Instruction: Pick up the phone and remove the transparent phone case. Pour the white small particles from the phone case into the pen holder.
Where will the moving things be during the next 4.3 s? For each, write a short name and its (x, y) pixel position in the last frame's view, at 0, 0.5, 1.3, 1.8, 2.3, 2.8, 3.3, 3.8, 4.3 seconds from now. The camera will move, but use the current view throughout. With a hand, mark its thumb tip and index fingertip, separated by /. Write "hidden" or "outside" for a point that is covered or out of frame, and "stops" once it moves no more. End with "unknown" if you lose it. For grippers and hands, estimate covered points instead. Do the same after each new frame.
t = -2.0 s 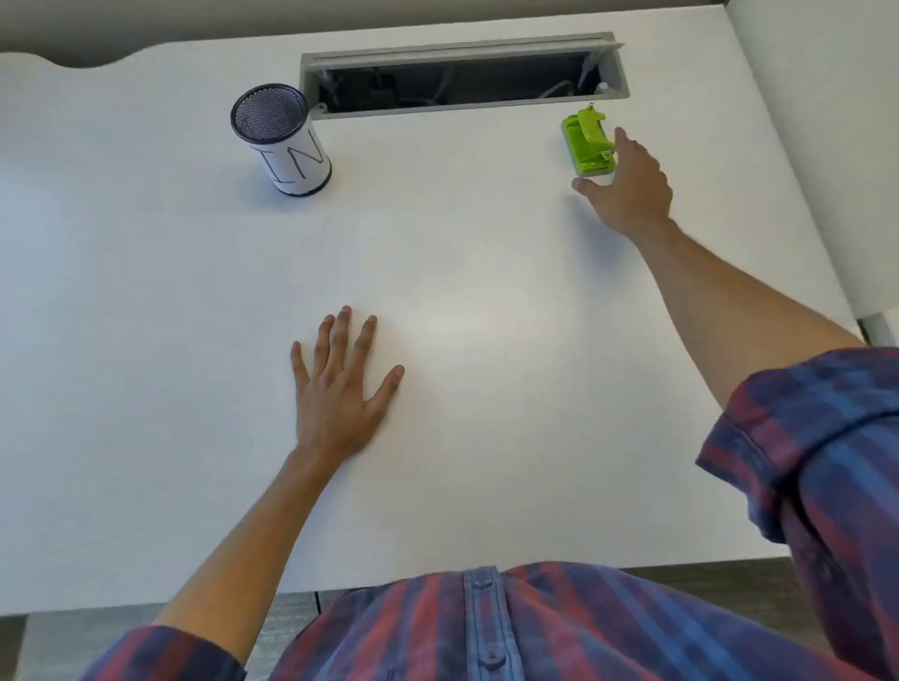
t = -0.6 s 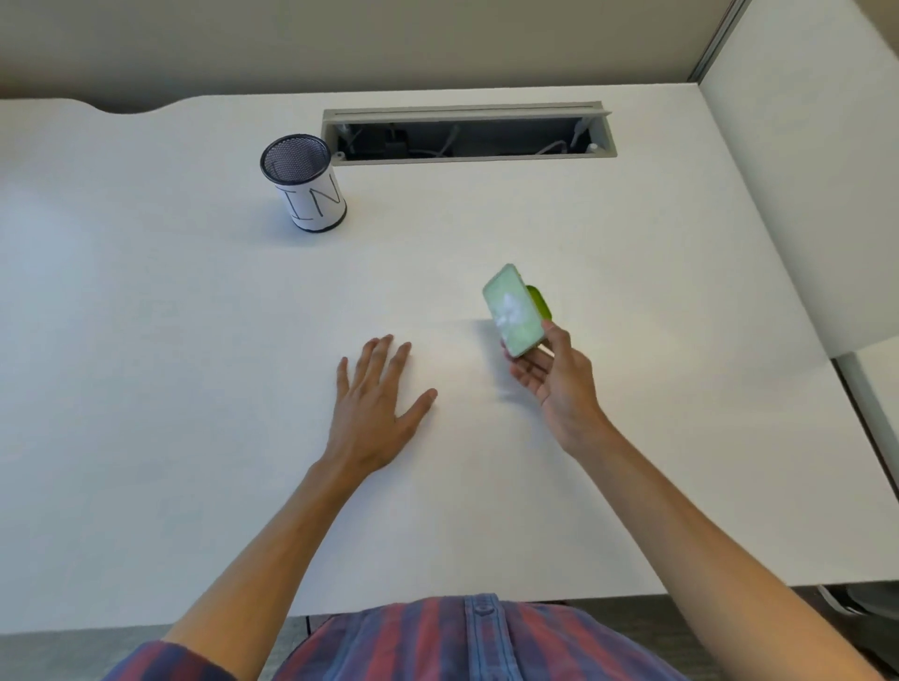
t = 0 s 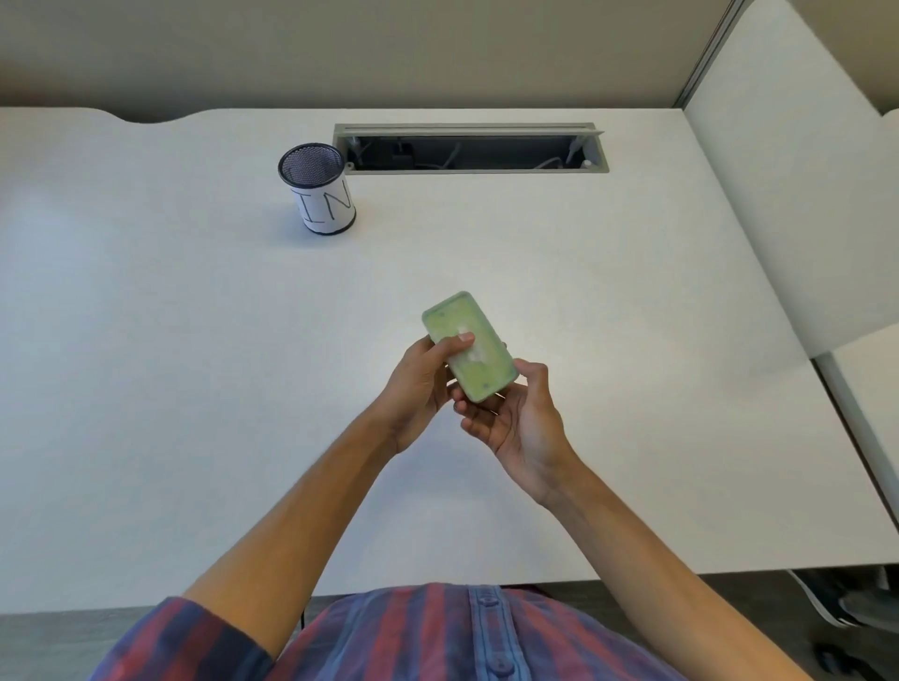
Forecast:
green hole punch (the phone): (469, 347) (446, 349) (428, 389) (421, 406) (427, 420) (430, 420) (436, 416) (421, 404) (408, 398)
transparent plastic cover: (469, 347) (447, 348) (428, 387) (421, 403) (424, 401) (442, 375) (489, 331) (521, 319) (517, 380)
left hand: (470, 335)/(479, 336) (447, 338)/(456, 336) (414, 354)/(454, 374) (376, 352)/(449, 383) (373, 355)/(457, 392) (378, 360)/(465, 392) (390, 354)/(467, 393) (391, 345)/(455, 384) (397, 346)/(436, 379)
right hand: (505, 359)/(450, 373) (495, 387)/(498, 366) (435, 438)/(440, 416) (424, 459)/(434, 432) (464, 446)/(449, 425) (495, 384)/(488, 372) (555, 337)/(540, 332) (576, 331)/(561, 333) (555, 380)/(546, 388)

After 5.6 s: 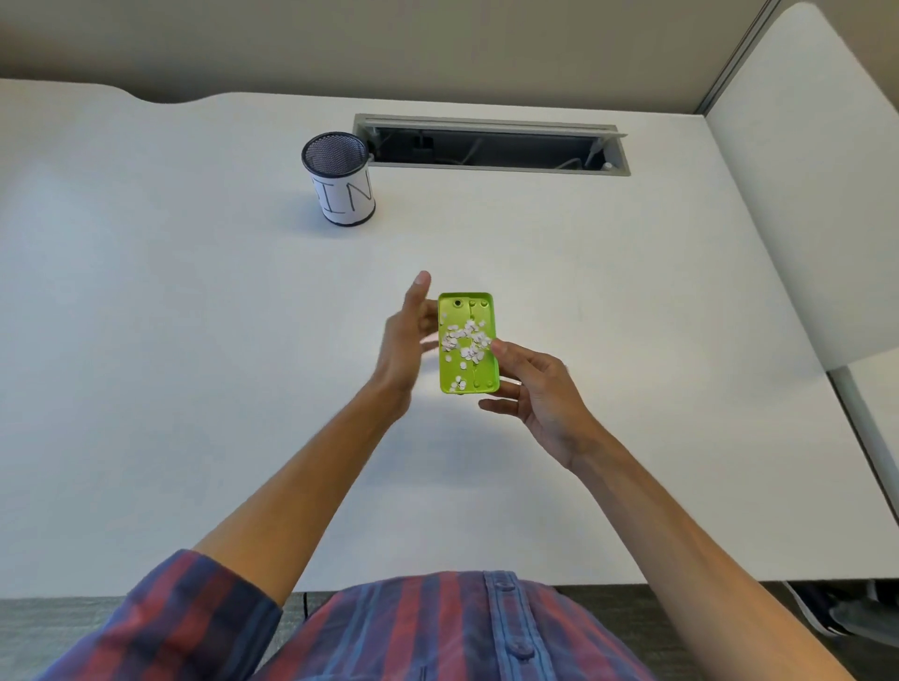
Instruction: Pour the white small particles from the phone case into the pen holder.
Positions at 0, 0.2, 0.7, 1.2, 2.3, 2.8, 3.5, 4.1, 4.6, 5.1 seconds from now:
green hole punch (the phone): (468, 343) (472, 336) (470, 311) (469, 300) (498, 300) (490, 295) (437, 311) (419, 320) (477, 303) (469, 327)
mesh pen holder with white label: (339, 178) (339, 178) (339, 178) (336, 170) (395, 292) (414, 352) (404, 359) (398, 368) (410, 369) (410, 369)
left hand: (425, 278)/(462, 314) (396, 270)/(393, 293) (354, 218)/(319, 209) (370, 198)/(303, 175) (427, 330)/(386, 294) (450, 388)/(409, 342) (445, 388)/(403, 339) (443, 388)/(403, 339) (418, 405)/(368, 337) (416, 330)/(411, 310)
right hand: (490, 343)/(466, 344) (494, 337)/(470, 341) (493, 313)/(471, 318) (490, 303)/(469, 307) (520, 309)/(497, 310) (512, 302)/(495, 300) (453, 316)/(450, 282) (438, 345)/(446, 294) (498, 308)/(481, 301) (494, 332)/(469, 325)

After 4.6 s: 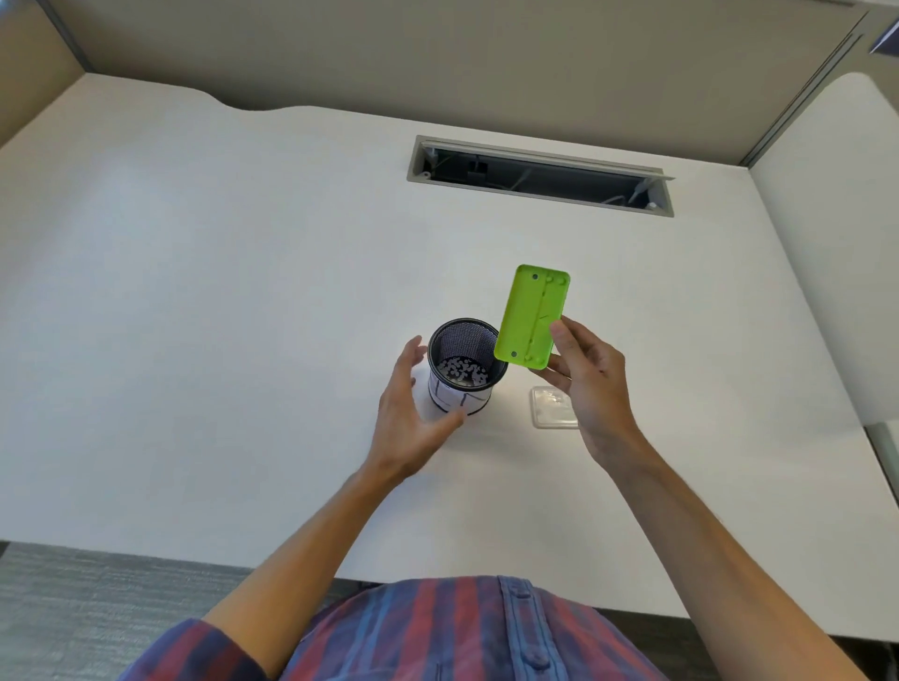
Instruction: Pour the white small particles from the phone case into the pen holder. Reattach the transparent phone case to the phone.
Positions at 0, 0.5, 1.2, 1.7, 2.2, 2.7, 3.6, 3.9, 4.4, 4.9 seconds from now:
green hole punch (the phone): (532, 317) (523, 338) (519, 349) (488, 365) (487, 368) (508, 384) (527, 404) (548, 432) (554, 441) (551, 443)
transparent plastic cover: (553, 409) (553, 409) (557, 409) (560, 409) (566, 408) (579, 361) (527, 404) (544, 429) (550, 438) (546, 439)
left hand: (461, 409)/(419, 340) (476, 334)/(470, 317) (492, 306)/(543, 329) (463, 321)/(495, 330) (464, 327)/(495, 334) (482, 341)/(518, 349) (538, 380)/(538, 374) (559, 416)/(567, 381) (525, 369)/(582, 391) (523, 383)/(585, 400)
right hand: (553, 324)/(537, 315) (547, 345)/(523, 337) (544, 350)/(528, 347) (575, 410)/(580, 385) (571, 410)/(586, 399) (585, 360)/(603, 362) (536, 433)/(528, 414) (566, 370)/(553, 358) (568, 377)/(559, 379) (557, 377)/(549, 379)

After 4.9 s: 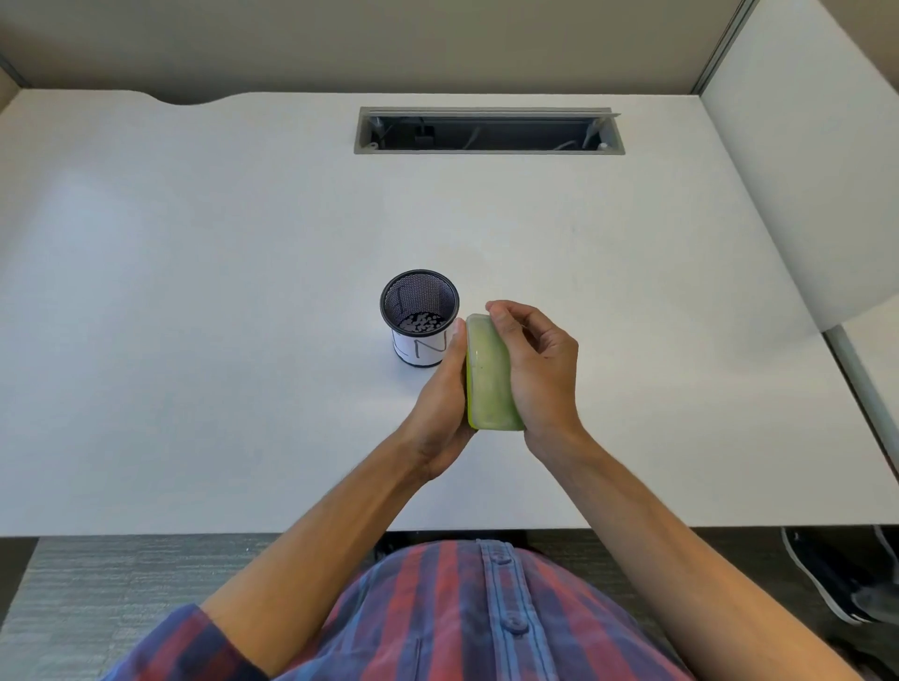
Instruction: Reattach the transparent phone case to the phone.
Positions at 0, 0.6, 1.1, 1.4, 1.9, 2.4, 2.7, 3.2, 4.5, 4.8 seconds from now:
green hole punch (the phone): (493, 372) (496, 386) (482, 376) (487, 375) (483, 343) (470, 343) (475, 349) (495, 340) (519, 340) (512, 333)
transparent plastic cover: (493, 372) (496, 386) (482, 376) (486, 374) (482, 343) (469, 342) (474, 348) (494, 338) (506, 339) (495, 338)
left hand: (461, 320)/(521, 327) (495, 386)/(518, 342) (471, 319)/(518, 343) (472, 315)/(514, 338) (448, 291)/(487, 320) (436, 290)/(476, 314) (436, 296)/(497, 334) (461, 301)/(483, 307) (495, 337)/(484, 348) (491, 307)/(479, 316)
right hand: (492, 309)/(484, 313) (477, 323)/(472, 338) (508, 322)/(498, 334) (511, 319)/(501, 329) (504, 363)/(490, 369) (491, 386)/(480, 366) (458, 400)/(467, 376) (514, 360)/(493, 369) (534, 345)/(504, 344) (511, 348)/(501, 330)

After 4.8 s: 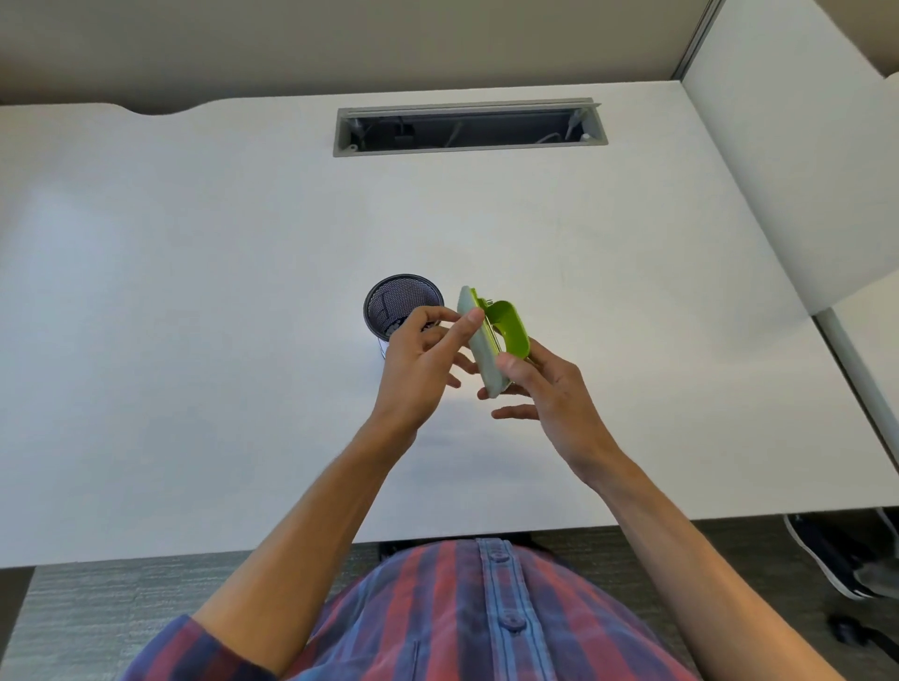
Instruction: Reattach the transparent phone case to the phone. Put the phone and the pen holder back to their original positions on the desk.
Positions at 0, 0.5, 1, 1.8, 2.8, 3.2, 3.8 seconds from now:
green hole punch (the phone): (494, 337) (511, 302) (569, 233) (574, 195) stops
transparent plastic cover: (480, 341) (494, 306) hidden hidden hidden hidden hidden
mesh pen holder with white label: (399, 312) (399, 312) (399, 312) (398, 314) (351, 238) (331, 197) (326, 183)
left hand: (475, 310)/(464, 319) (483, 308)/(475, 299) (445, 322)/(408, 277) (428, 345)/(346, 282) (383, 267)/(337, 238) (361, 226)/(319, 206) (357, 221)/(301, 191)
right hand: (497, 351)/(485, 333) (497, 334)/(513, 302) (560, 258)/(580, 247) (565, 218)/(590, 202) (472, 386)/(490, 311) (471, 384)/(489, 311) (517, 301)/(549, 258)

